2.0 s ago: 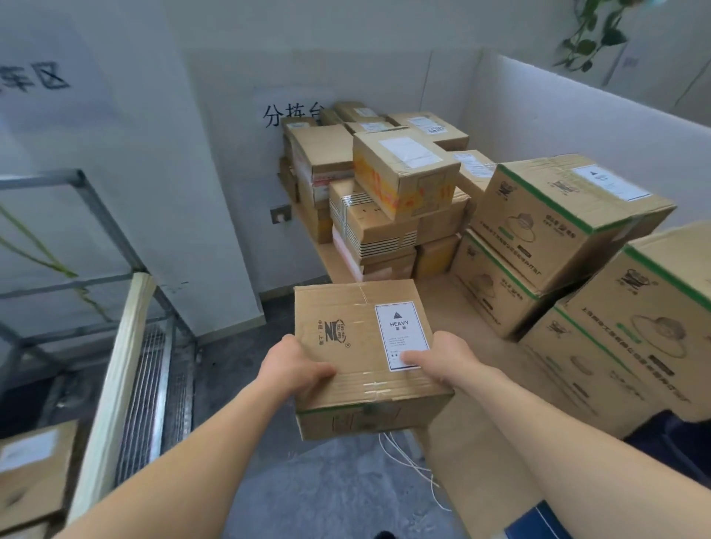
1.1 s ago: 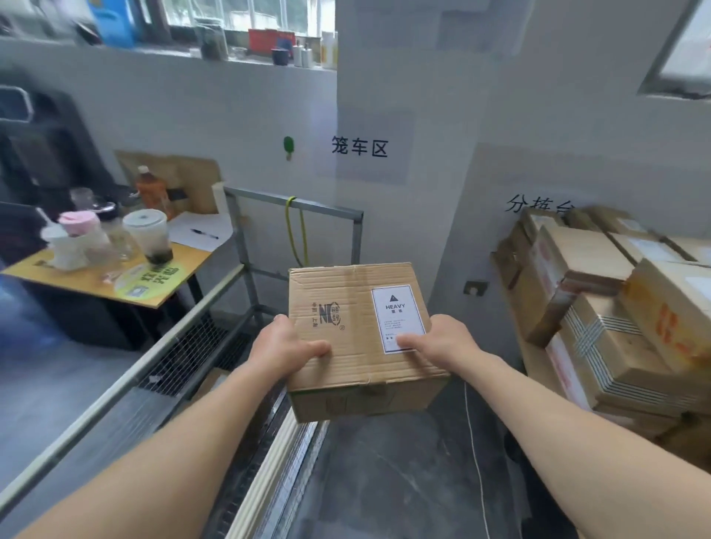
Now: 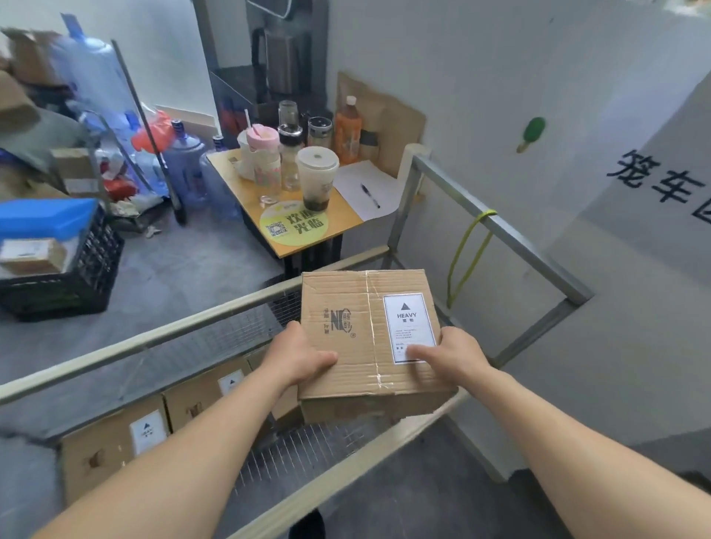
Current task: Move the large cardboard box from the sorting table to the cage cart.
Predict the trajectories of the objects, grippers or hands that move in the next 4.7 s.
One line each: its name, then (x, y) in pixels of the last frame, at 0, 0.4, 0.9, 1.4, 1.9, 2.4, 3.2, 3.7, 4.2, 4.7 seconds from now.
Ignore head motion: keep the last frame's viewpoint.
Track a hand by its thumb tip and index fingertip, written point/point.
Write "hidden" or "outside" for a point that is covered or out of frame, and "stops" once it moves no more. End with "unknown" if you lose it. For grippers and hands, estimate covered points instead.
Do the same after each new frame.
cardboard box with HEAVY label: (370, 339) (366, 334) (367, 346) (371, 344) (361, 348) stops
left hand: (337, 358)/(327, 343) (337, 348)/(317, 333) (345, 360)/(328, 349) (351, 358)/(337, 349) (341, 363)/(332, 355) (333, 365)/(329, 360) (341, 335)/(328, 331) (350, 304)/(332, 295) (421, 278)/(397, 260) (570, 309)/(529, 264)
right hand: (405, 349)/(425, 350) (392, 333)/(410, 329) (392, 340)/(401, 334) (392, 336)/(400, 328) (383, 340)/(389, 333) (374, 344)/(380, 333) (368, 329)/(370, 318) (379, 303)/(392, 284) (449, 291)/(463, 278) (597, 329)/(617, 325)

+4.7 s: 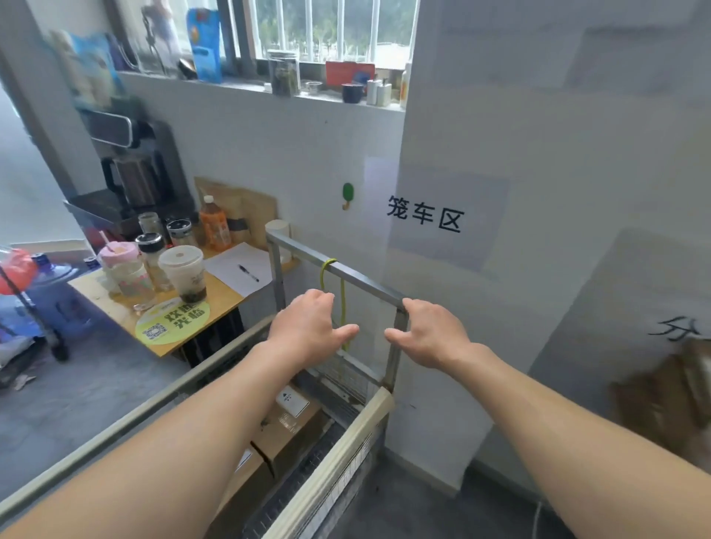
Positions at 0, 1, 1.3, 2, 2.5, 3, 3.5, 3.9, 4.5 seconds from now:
left hand: (357, 321)/(331, 296) outside/(618, 473) outside unknown
right hand: (386, 328)/(404, 320) outside outside unknown

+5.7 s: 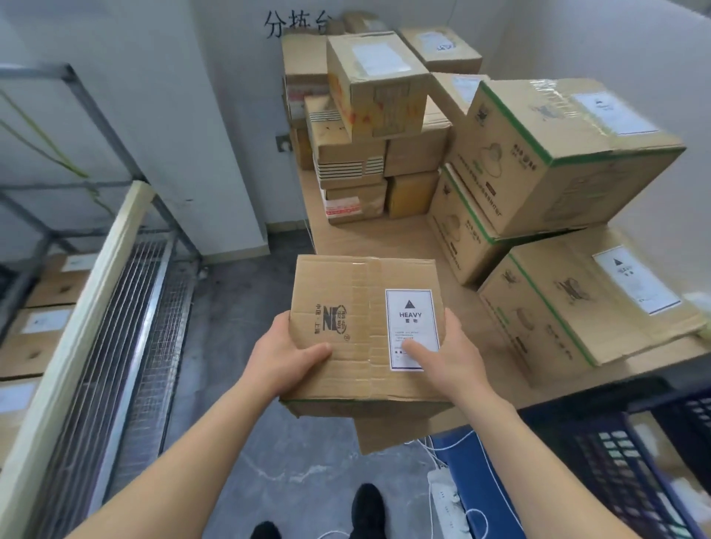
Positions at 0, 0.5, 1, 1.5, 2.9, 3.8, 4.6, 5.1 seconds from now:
cardboard box with HEAVY label: (367, 331) (275, 312) (48, 295) outside outside (9, 510) (54, 515) (76, 518)
left hand: (329, 345)/(301, 316) (243, 335)/(214, 313) (19, 323)/outside outside outside outside outside outside
right hand: (405, 343)/(430, 316) (313, 325)/(349, 289) (104, 291)/(129, 255) outside outside (7, 477)/(8, 458) (46, 479)/(39, 464) (65, 487)/(55, 479)

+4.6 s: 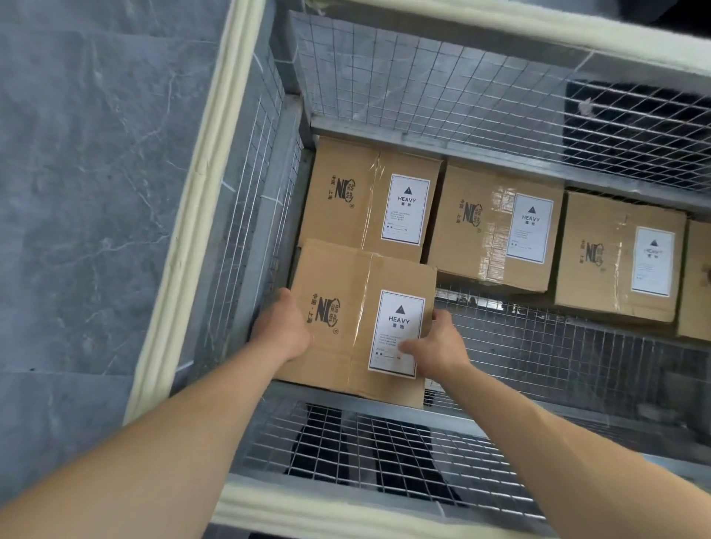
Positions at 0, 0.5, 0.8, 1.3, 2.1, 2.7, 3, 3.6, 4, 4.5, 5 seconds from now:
cardboard box with HEAVY label: (358, 322) (349, 323) (364, 346) stops
left hand: (303, 332)/(283, 299) (319, 333)/(296, 303) (352, 329)/(332, 303) (666, 424)/(620, 262) unknown
right hand: (403, 346)/(427, 318) (385, 349)/(400, 325) (422, 346)/(424, 329) outside unknown

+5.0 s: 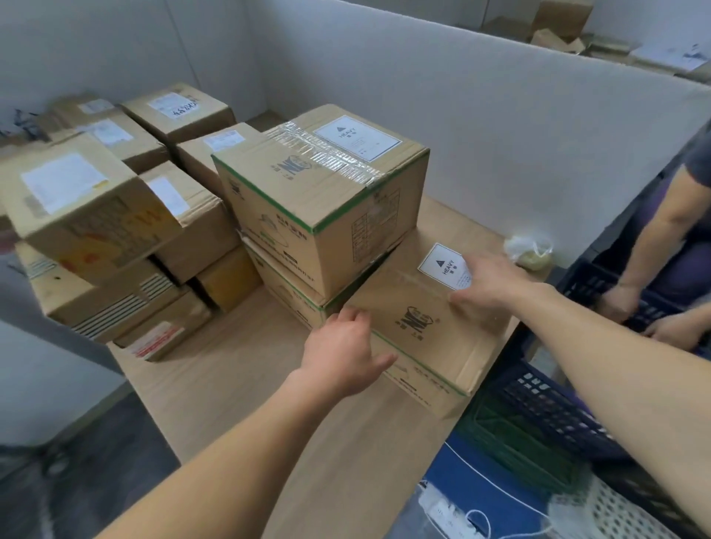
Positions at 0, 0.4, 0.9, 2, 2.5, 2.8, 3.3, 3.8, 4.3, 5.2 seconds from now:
cardboard box with HEAVY label: (428, 322) (407, 344) (300, 462) outside outside outside outside outside outside outside
left hand: (395, 347)/(370, 305) (377, 368)/(351, 332) (245, 503)/(225, 454) outside unknown
right hand: (451, 297)/(460, 276) (428, 331)/(453, 282) (319, 450)/(366, 380) outside outside outside outside outside outside outside

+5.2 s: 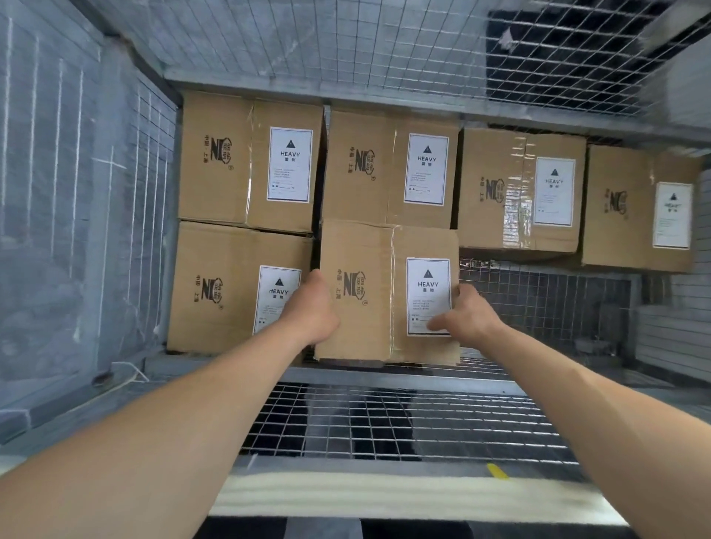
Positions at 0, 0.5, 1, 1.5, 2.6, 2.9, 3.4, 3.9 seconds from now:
cardboard box with HEAVY label: (389, 292) (382, 297) (387, 323) (387, 323) hidden hidden hidden hidden
left hand: (325, 316)/(320, 288) (345, 321)/(330, 278) (417, 295)/(384, 233) unknown
right hand: (429, 327)/(450, 296) (415, 327)/(424, 303) (489, 312)/(514, 291) unknown

